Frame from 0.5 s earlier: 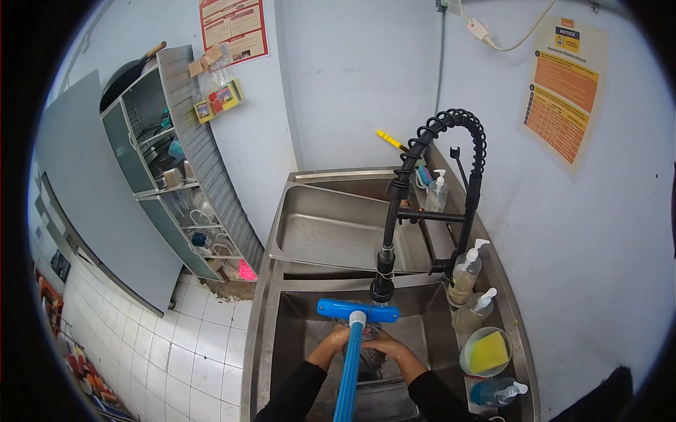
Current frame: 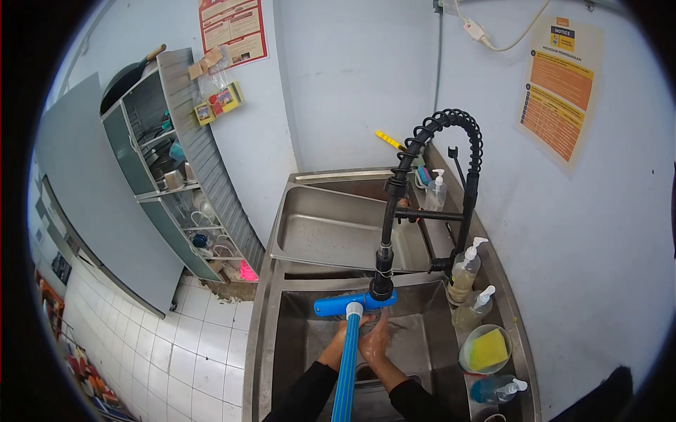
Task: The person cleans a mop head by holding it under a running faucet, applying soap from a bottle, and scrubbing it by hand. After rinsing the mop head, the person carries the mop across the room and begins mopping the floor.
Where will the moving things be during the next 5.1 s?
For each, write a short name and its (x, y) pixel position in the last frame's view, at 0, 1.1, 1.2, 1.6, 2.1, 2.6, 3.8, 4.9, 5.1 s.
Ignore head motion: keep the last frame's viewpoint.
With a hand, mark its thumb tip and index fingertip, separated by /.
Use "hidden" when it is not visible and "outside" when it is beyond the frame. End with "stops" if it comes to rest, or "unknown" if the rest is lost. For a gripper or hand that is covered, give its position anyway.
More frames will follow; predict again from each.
blue-handled mop with gray strings: (353, 327) (314, 330) (312, 330) (298, 329) (298, 322) (298, 323) (251, 347) (312, 372) (346, 387)
left hand: (369, 326)/(370, 323) (350, 348)/(349, 338) (349, 346)/(347, 335) (335, 333)/(327, 321) (340, 329)/(332, 314) (341, 328)/(319, 314) (311, 354)/(295, 339) (302, 390)/(293, 368) (308, 394)/(301, 371)
right hand: (355, 326)/(383, 308) (314, 336)/(321, 314) (314, 333)/(324, 312) (314, 330)/(339, 298) (318, 344)/(316, 333) (321, 337)/(332, 328) (324, 351)/(321, 331) (382, 299)/(378, 296) (417, 279)/(416, 278)

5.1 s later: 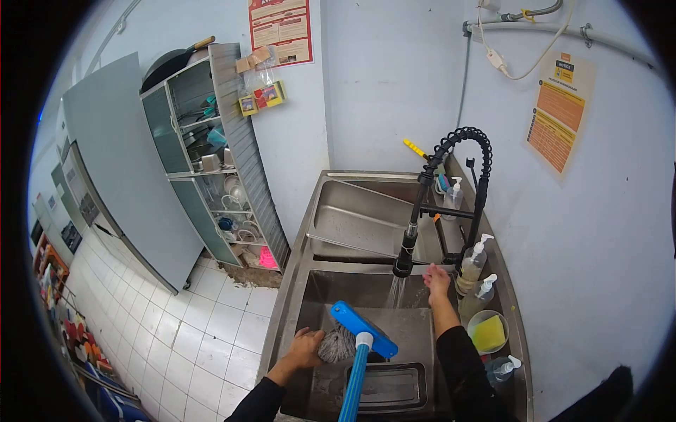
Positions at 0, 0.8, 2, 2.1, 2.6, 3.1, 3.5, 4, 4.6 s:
blue-handled mop with gray strings: (361, 354) (205, 365) hidden hidden hidden hidden (145, 393) (158, 371) (123, 330)
left hand: (325, 359)/(324, 337) (224, 373)/(212, 366) outside unknown
right hand: (432, 267)/(431, 267) (445, 259)/(444, 256) unknown

